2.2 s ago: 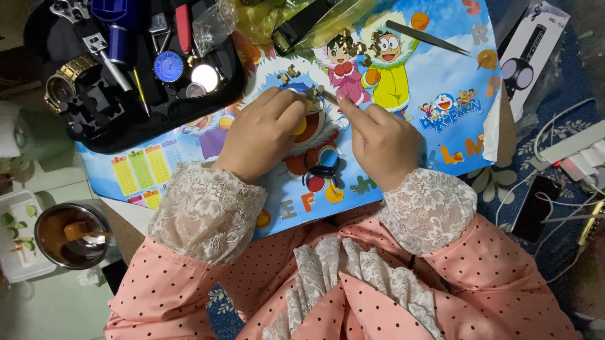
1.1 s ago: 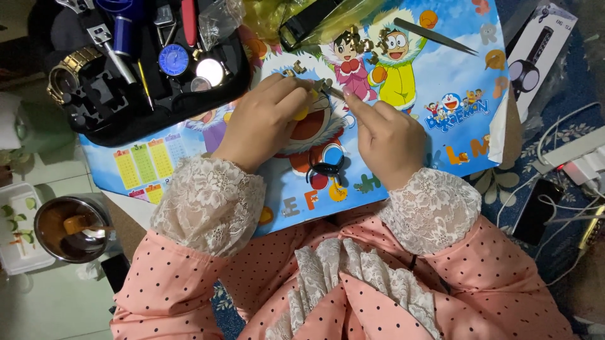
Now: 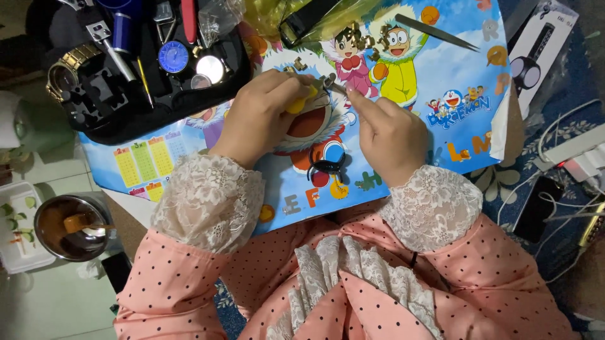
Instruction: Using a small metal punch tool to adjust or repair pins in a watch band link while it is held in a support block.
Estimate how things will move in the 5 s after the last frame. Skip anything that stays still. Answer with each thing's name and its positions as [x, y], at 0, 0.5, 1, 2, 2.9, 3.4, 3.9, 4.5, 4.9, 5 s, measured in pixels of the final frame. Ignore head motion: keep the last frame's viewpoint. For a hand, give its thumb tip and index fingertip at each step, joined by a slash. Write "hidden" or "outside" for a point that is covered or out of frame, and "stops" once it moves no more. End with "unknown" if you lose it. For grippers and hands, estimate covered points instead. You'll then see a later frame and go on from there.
small metal watchmaker's hammer: [341, 90] [341, 88] [336, 89] [337, 88] [336, 87] [357, 71] [422, 60] [354, 91] [347, 107] [345, 102]
yellow-handled punch tool: [299, 102] [299, 107] [298, 110] [299, 113] [297, 113] [252, 73] [269, 74] [271, 91] [276, 93] [280, 93]
short metal watch band link piece: [318, 84] [320, 90] [318, 91] [319, 92] [315, 91] hidden hidden [294, 87] [313, 96] [313, 95]
left hand: [304, 102]/[310, 94] [298, 106]/[307, 99] [298, 105]/[306, 102] [295, 106]/[306, 106] [295, 109]/[302, 106] [260, 69]/[256, 59] [276, 75]/[273, 62] [293, 88]/[286, 73] [299, 88]/[292, 82] [302, 89]/[294, 83]
right hand: [363, 110]/[351, 92] [364, 107]/[350, 90] [358, 107]/[344, 91] [358, 108]/[346, 90] [356, 108]/[346, 90] [378, 97]/[365, 72] [431, 80]/[428, 53] [379, 114]/[362, 98] [363, 126]/[345, 118] [367, 122]/[344, 111]

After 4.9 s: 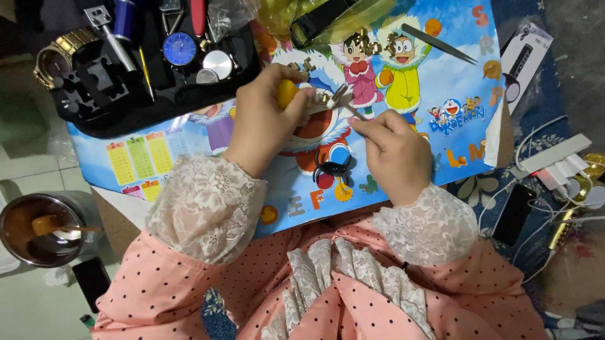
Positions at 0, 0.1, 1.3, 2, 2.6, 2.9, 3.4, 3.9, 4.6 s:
small metal watchmaker's hammer: [353, 110] [352, 106] [345, 97] [404, 87] [348, 97] [356, 80] [350, 83] [349, 81] [350, 89]
yellow-handled punch tool: [286, 93] [290, 93] [286, 89] [304, 96] [300, 95] [295, 82] [297, 84] [309, 96] hidden
short metal watch band link piece: [322, 97] [323, 97] [323, 90] [326, 91] [329, 93] [332, 85] [329, 86] [328, 86] [328, 93]
left hand: [310, 89]/[302, 82] [313, 90]/[305, 83] [315, 85]/[309, 78] [325, 93]/[321, 90] [316, 101]/[317, 92] [299, 83]/[307, 78] [315, 76]/[311, 76] [297, 91]/[317, 86] [315, 103]/[321, 108]
right hand: [368, 130]/[351, 121] [372, 125]/[350, 114] [370, 125]/[356, 108] [417, 102]/[407, 83] [377, 103]/[353, 94] [378, 93]/[361, 78] [378, 94]/[356, 80] [382, 95]/[354, 80] [380, 102]/[358, 90]

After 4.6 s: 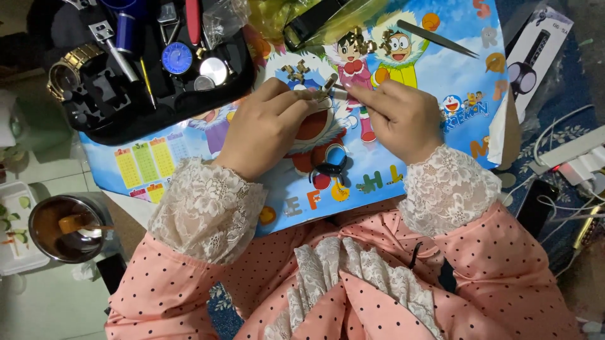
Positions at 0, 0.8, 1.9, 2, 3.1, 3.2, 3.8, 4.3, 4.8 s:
yellow-handled punch tool: hidden hidden [297, 107] [294, 98] [288, 90] [287, 90] [285, 89] [282, 93] [287, 99]
left hand: [306, 105]/[313, 110] [306, 103]/[315, 107] [307, 98]/[310, 97] [308, 97]/[311, 88] [309, 83]/[303, 79] [309, 82]/[302, 79] [307, 82]/[300, 80] [301, 85]/[295, 83] [303, 91]/[301, 86]
right hand: [375, 100]/[352, 89] [374, 103]/[352, 94] [376, 95]/[354, 86] [378, 91]/[357, 81] [373, 101]/[350, 94] [372, 100]/[351, 94] [371, 99]/[351, 93] [374, 105]/[348, 102] [372, 98]/[352, 86]

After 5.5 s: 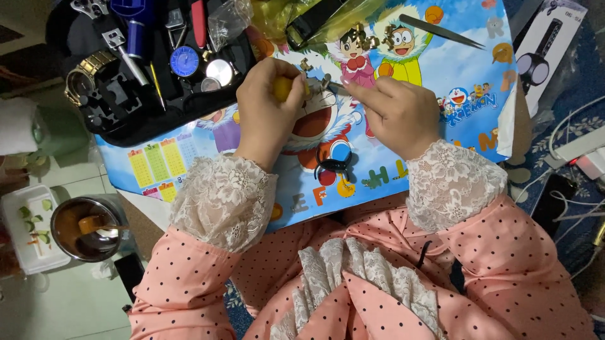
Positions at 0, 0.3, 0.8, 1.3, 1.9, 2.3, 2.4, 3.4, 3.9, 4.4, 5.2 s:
small metal watchmaker's hammer: [339, 86] [338, 87] [341, 86] [341, 85] [341, 85] [341, 84] [341, 84] [342, 85] [342, 84] [341, 85] [338, 100]
yellow-handled punch tool: [283, 88] [283, 89] [281, 91] [282, 90] [288, 88] [286, 89] [286, 89] [287, 91] [289, 93] [287, 93] [270, 95]
left hand: [300, 77]/[293, 79] [300, 77]/[295, 78] [300, 79]/[292, 83] [301, 76]/[293, 80] [306, 74]/[299, 78] [303, 75]/[296, 82] [304, 76]/[296, 83] [307, 76]/[299, 82] [307, 80]/[300, 86] [303, 81]/[296, 86] [286, 82]/[280, 87]

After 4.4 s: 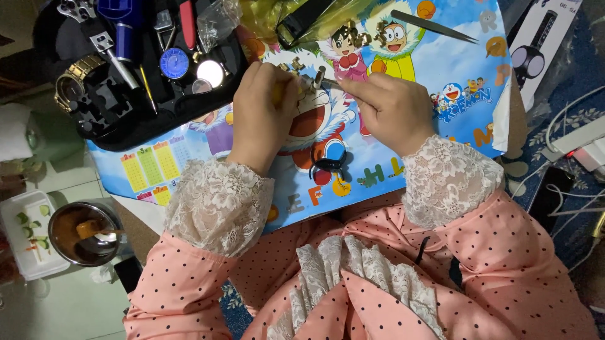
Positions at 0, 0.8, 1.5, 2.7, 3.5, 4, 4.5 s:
small metal watchmaker's hammer: [333, 83] [330, 99] [328, 84] [396, 27] [364, 31] [363, 39] [369, 24]
yellow-handled punch tool: [278, 93] [261, 96] [264, 88] [270, 90] stops
left hand: [294, 81]/[286, 86] [276, 82]/[270, 87] [280, 74]/[271, 81] [290, 69]/[285, 70] [291, 71]/[287, 71] stops
right hand: [363, 92]/[340, 85] [362, 99]/[333, 96] [360, 92]/[335, 84] [412, 46]/[403, 28] [385, 48]/[372, 25] [383, 56]/[367, 36] [391, 48]/[378, 24]

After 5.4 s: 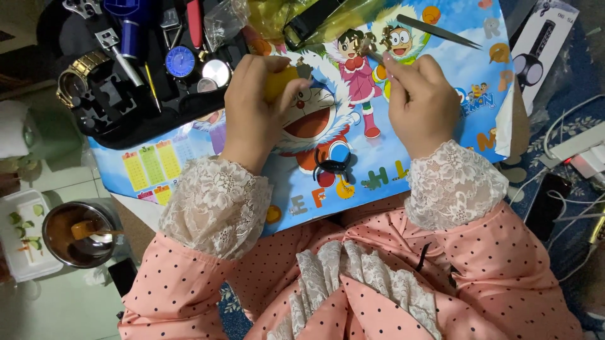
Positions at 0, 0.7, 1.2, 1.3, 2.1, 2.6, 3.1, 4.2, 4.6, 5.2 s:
small metal watchmaker's hammer: [377, 57] [368, 65] [344, 82] [342, 82] [347, 75] [355, 74] [354, 83] [348, 81] [342, 82] [340, 83]
yellow-handled punch tool: [282, 82] [285, 78] [292, 85] [293, 85] [301, 84] [313, 90] [301, 102] stops
left hand: [308, 82]/[282, 67] [294, 80]/[287, 62] [304, 88]/[298, 71] [303, 85]/[298, 71] [308, 86]/[305, 66] [318, 88]/[321, 74] [310, 102]/[307, 89] [312, 94]/[312, 81] [315, 98]/[312, 83] [318, 96]/[308, 80]
right hand: [396, 71]/[386, 56] [395, 80]/[375, 65] [379, 90]/[356, 82] [379, 92]/[355, 84] [377, 89]/[357, 76] [382, 87]/[367, 75] [381, 92]/[367, 85] [377, 92]/[360, 81] [371, 94]/[354, 82] [369, 96]/[353, 83]

